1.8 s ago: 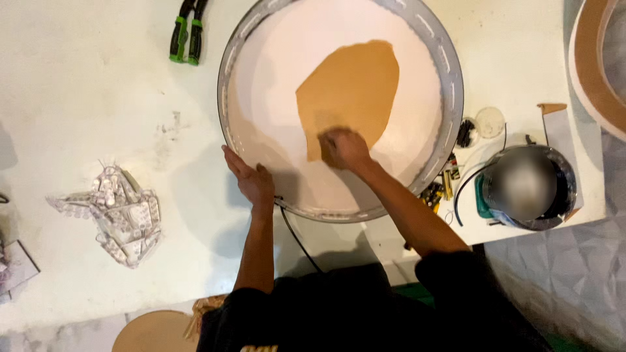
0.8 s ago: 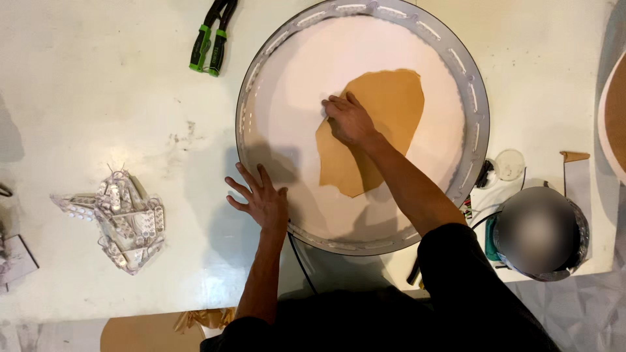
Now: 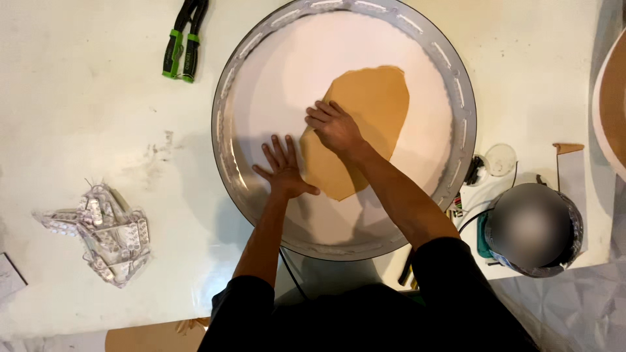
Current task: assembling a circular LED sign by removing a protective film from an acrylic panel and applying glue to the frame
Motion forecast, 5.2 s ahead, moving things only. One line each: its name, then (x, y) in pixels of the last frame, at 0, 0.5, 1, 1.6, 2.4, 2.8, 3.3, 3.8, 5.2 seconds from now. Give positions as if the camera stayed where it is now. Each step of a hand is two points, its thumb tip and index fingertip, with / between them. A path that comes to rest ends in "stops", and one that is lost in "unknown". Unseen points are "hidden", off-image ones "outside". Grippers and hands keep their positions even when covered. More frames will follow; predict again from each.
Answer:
brown protective paper film: (357, 129) (357, 130) (361, 129) (363, 130) (365, 132) (366, 133) (355, 148) (354, 146) (350, 150)
right hand: (313, 130)/(306, 121) (324, 137)/(320, 129) (328, 140)/(324, 134) (335, 145)/(331, 140) (336, 154)/(334, 147) (336, 154)/(334, 148) (384, 105)/(380, 72) (393, 98)/(386, 85) (375, 136)/(375, 137)

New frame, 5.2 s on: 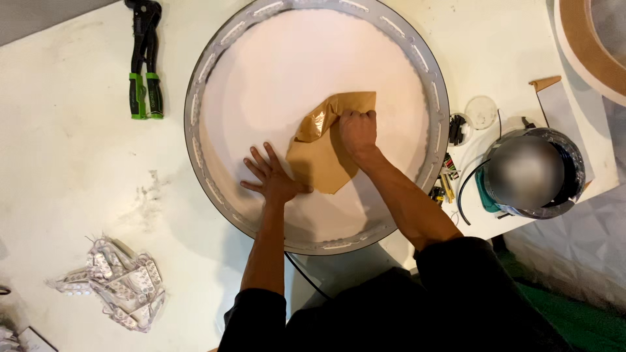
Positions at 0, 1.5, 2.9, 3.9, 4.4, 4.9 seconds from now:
brown protective paper film: (330, 140) (322, 149) (323, 161) (329, 177) (332, 189) (332, 199)
left hand: (309, 191)/(263, 143) (306, 186)/(264, 143) (305, 201)/(264, 147) (300, 201)/(264, 147) (297, 199)/(265, 147) (285, 188)/(263, 149)
right hand: (350, 120)/(350, 121) (325, 183)/(326, 187) (310, 146)/(304, 131) (319, 178)/(310, 171) (319, 194)/(311, 189) (328, 209)/(319, 202)

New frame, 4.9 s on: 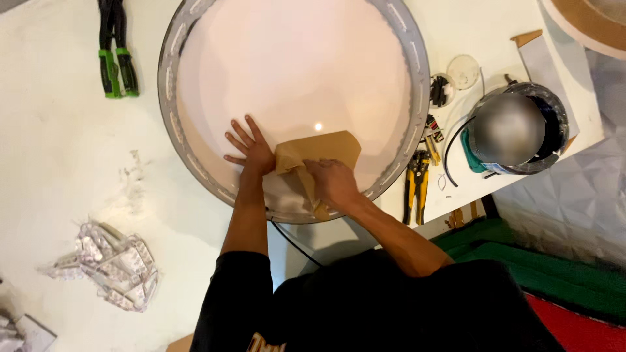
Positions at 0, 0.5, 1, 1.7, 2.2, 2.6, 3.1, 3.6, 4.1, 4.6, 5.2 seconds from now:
brown protective paper film: (318, 161) (324, 167) (339, 179) (415, 205) (363, 238) (301, 272) (309, 263) (294, 273) (288, 301) (247, 330) hidden
left hand: (273, 160)/(247, 120) (289, 169)/(245, 119) (290, 174)/(247, 120) (291, 174)/(246, 120) (348, 231)/(339, 191) (274, 242)/(297, 225) (285, 252)/(303, 260) (265, 277)/(293, 247) (270, 289)/(264, 276) (262, 335)/(263, 327) (279, 316)/(269, 311)
right hand: (314, 171)/(305, 165) (333, 171)/(325, 166) (354, 176)/(345, 176) (457, 185)/(451, 193) (386, 205)/(400, 218) (297, 301)/(279, 257) (324, 275)/(301, 242) (297, 280)/(298, 272) (300, 310)/(277, 291) (322, 269)/(311, 251) (289, 229)/(264, 222)

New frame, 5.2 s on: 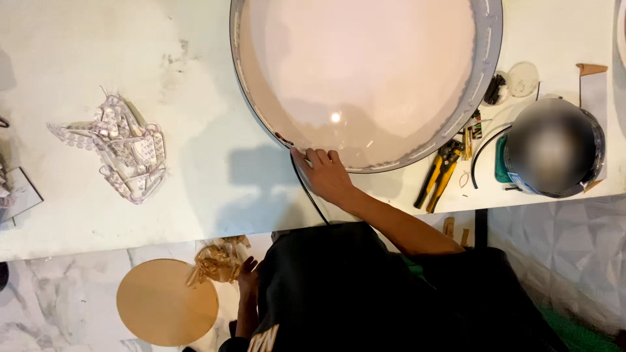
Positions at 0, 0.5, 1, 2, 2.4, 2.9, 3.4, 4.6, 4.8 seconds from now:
round LED sign frame with white acrylic panel: (364, 43) (364, 43) (364, 43) (367, 40) (360, 44) (359, 45) (352, 56) (347, 64) (358, 58)
left hand: (263, 261)/(253, 255) (261, 249)/(253, 242) (264, 234)/(263, 239) (284, 140)/(259, 115) (290, 152)/(267, 136) (272, 143)/(253, 120) (287, 161)/(262, 145) (289, 177)/(263, 160) (294, 176)/(266, 160)
right hand: (314, 167)/(295, 149) (310, 158)/(290, 144) (320, 163)/(304, 155) (407, 165)/(446, 152) (417, 158)/(456, 139) (404, 163)/(435, 144) (417, 156)/(443, 143) (411, 151)/(427, 142) (370, 160)/(387, 148)

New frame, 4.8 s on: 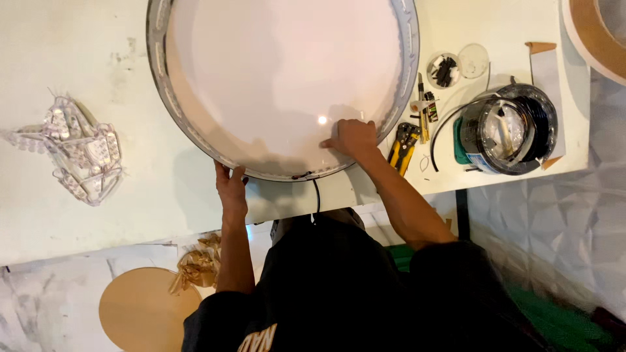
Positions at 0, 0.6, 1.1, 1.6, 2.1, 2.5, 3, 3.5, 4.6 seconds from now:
left hand: (243, 165)/(214, 151) (244, 161)/(217, 152) (245, 161)/(216, 151) (246, 164)/(217, 152) (241, 166)/(216, 152) (240, 164)/(217, 154) (240, 167)/(219, 158) (255, 157)/(230, 148) (246, 165)/(221, 158)
right hand: (322, 145)/(340, 134) (300, 166)/(317, 149) (316, 143)/(333, 138) (356, 148)/(354, 152) (367, 160)/(371, 156) (318, 156)/(327, 145) (333, 132)/(341, 130) (320, 141)/(336, 136) (299, 128)/(317, 131)

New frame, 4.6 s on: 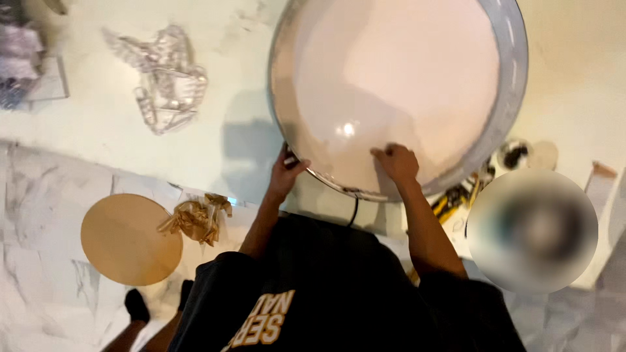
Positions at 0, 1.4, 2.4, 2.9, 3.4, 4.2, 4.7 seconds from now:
left hand: (312, 161)/(288, 142) (298, 141)/(284, 134) (294, 146)/(275, 124) stops
right hand: (372, 148)/(385, 158) (380, 183)/(380, 173) (311, 47)/(317, 25) outside outside outside outside

